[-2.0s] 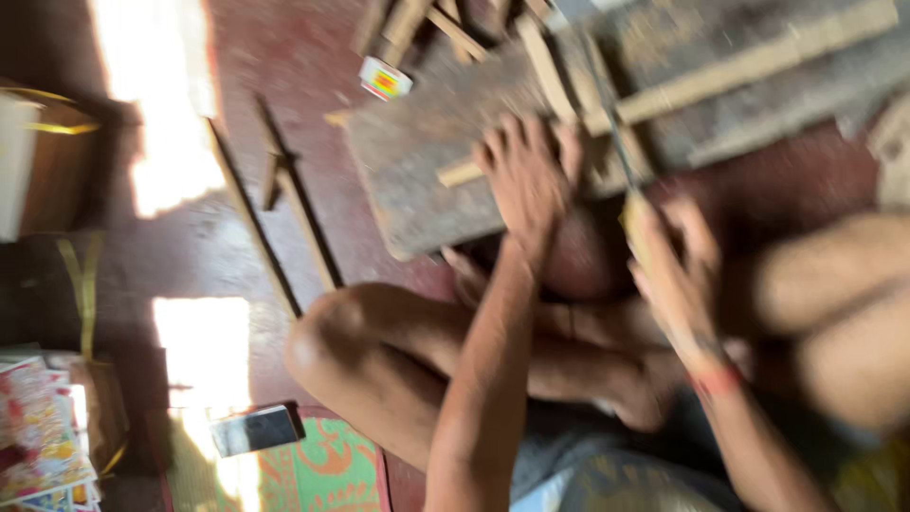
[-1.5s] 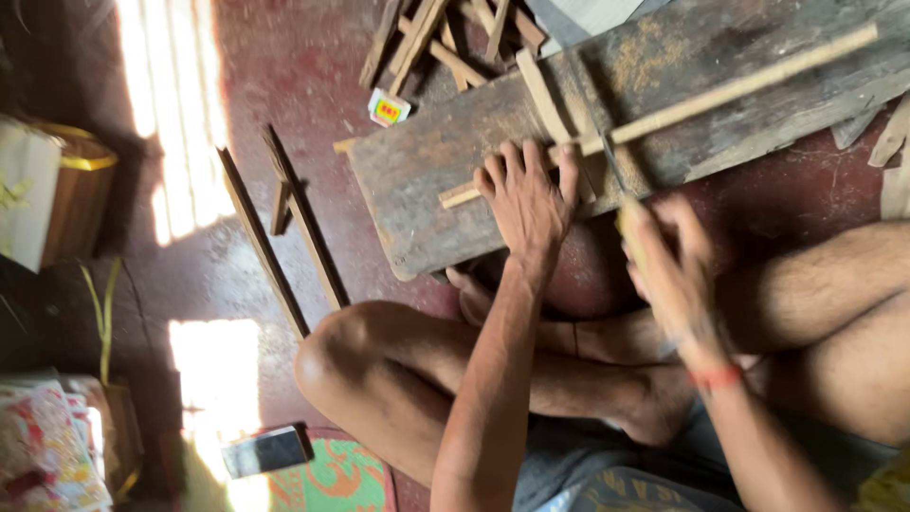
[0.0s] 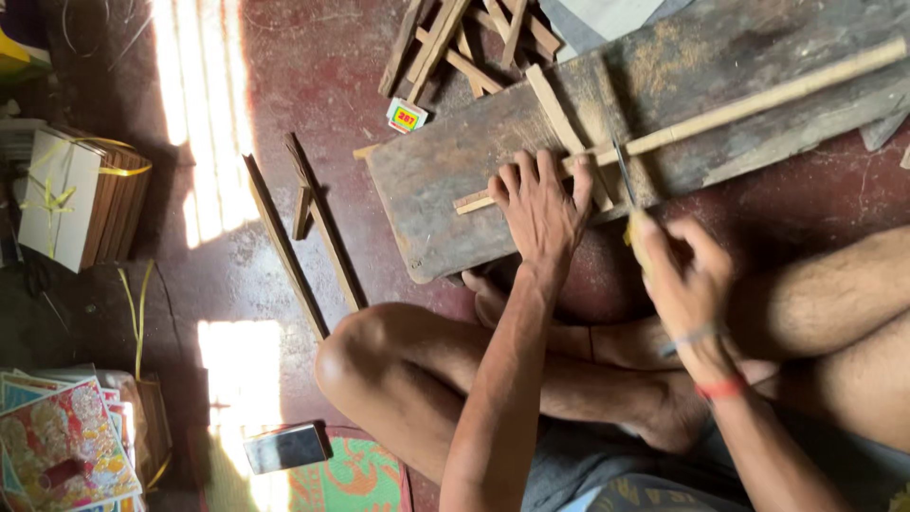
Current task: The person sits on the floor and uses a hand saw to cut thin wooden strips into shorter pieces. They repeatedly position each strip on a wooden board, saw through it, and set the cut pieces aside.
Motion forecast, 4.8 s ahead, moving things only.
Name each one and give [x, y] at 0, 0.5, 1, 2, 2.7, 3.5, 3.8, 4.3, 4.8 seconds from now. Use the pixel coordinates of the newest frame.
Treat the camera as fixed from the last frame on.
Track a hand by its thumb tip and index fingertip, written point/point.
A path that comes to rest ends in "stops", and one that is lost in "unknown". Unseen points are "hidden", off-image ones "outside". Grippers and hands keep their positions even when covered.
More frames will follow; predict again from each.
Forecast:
hand saw with wrapped handle: [630, 192] [614, 179] [599, 129] [616, 164] [615, 147] [609, 195] [614, 195] [584, 147] [589, 132]
long pale wooden strip: [685, 127] [670, 142] [671, 128] [668, 119] [685, 127] [649, 130] [651, 131] [636, 100] [652, 122]
short brown wooden template strip: [533, 179] [526, 185] [521, 175] [521, 172] [528, 171] [515, 176] [516, 177] [496, 164] [507, 170]
left hand: [580, 158]/[547, 160] [576, 165]/[543, 158] [580, 166]/[548, 165] [572, 158]/[536, 153] [572, 161]/[542, 159] [561, 151]/[530, 157] [560, 160]/[530, 165] [555, 155]/[515, 145] [567, 181]/[529, 164]
right hand: [644, 212]/[643, 228] [624, 201]/[628, 213] [624, 174]/[626, 195] [628, 200]/[628, 214] [621, 183]/[614, 191] [628, 222]/[630, 241] [635, 225]/[636, 243] [617, 211]/[625, 224] [618, 214]/[624, 220]

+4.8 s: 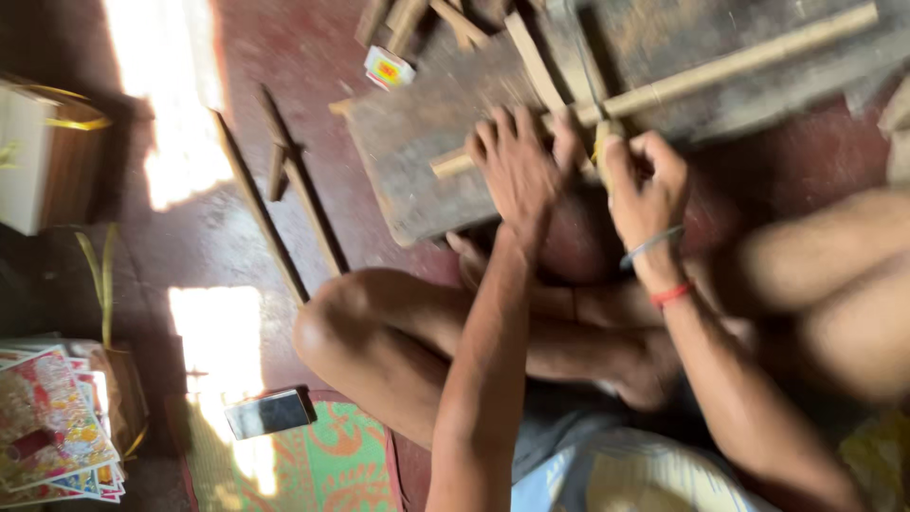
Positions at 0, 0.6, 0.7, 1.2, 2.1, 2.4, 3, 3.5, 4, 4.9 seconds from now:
hand saw with wrapped handle: [597, 100] [629, 203] [615, 138] [672, 215] [668, 273] [671, 275] [719, 278] [820, 277] [744, 169] [704, 216]
long pale wooden strip: [661, 91] [669, 171] [653, 94] [710, 188] [710, 188] [710, 188] [696, 196] [741, 135] [665, 219] [619, 280]
short brown wooden template strip: [509, 139] [543, 204] [517, 139] [524, 172] [490, 34] hidden hidden hidden [575, 304] [596, 300]
left hand: [572, 152]/[532, 134] [581, 166]/[537, 138] [578, 160]/[535, 134] [578, 154]/[539, 151] [479, 75]/[479, 73] [575, 59]/[582, 26] [654, 152]/[649, 144] [637, 199]/[616, 210] [615, 275]/[612, 271] [622, 285]/[622, 283]
right hand: [624, 188]/[629, 195] [633, 207]/[632, 228] [632, 224]/[628, 231] [688, 255]/[683, 264] [695, 329]/[683, 330] [696, 335]/[682, 335] [729, 341]/[713, 332] [766, 339]/[760, 302] [679, 267]/[678, 239] [678, 303]/[666, 267]

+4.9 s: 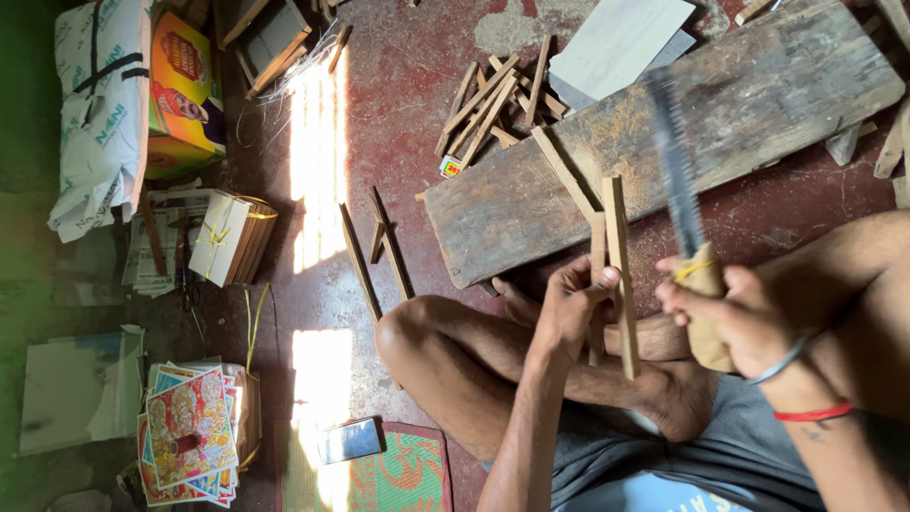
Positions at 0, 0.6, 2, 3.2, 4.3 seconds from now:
hand saw with wrapped handle: [687, 220] [703, 243] [642, 273] stops
long pale wooden strip: [621, 277] [610, 276] [595, 260] stops
short brown wooden template strip: [597, 289] [591, 287] [588, 276] stops
left hand: [615, 272]/[619, 275] [598, 262]/[609, 260] [592, 257]/[597, 251] [607, 289]/[614, 281] [605, 289]/[609, 281]
right hand: [679, 295]/[671, 273] [688, 309]/[688, 293] [639, 332]/[636, 319] [640, 333]/[635, 312] [651, 323]/[643, 298]

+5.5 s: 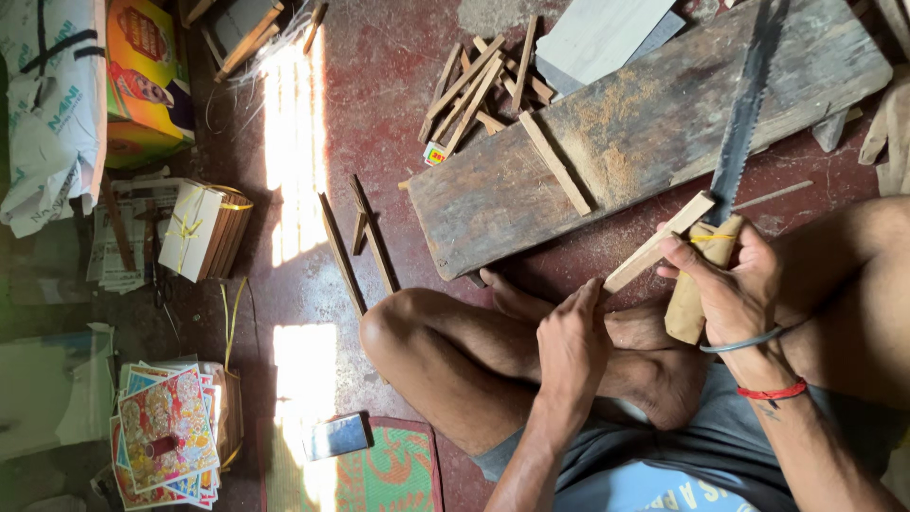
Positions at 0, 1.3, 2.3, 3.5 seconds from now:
hand saw with wrapped handle: [729, 171] [668, 252] [656, 127] [763, 83]
long pale wooden strip: [658, 243] [623, 316] [588, 183] [666, 132]
short brown wooden template strip: [651, 259] [632, 305] [587, 172] [657, 121]
flat pale wooden stop strip: [555, 162] [555, 162] [555, 162] [494, 157]
left hand: [599, 308]/[596, 274] [607, 307]/[624, 334] [519, 197]/[509, 173] [518, 175]/[487, 154]
right hand: [672, 241]/[687, 220] [687, 295]/[682, 278] [655, 171]/[654, 157] [739, 122]/[740, 114]

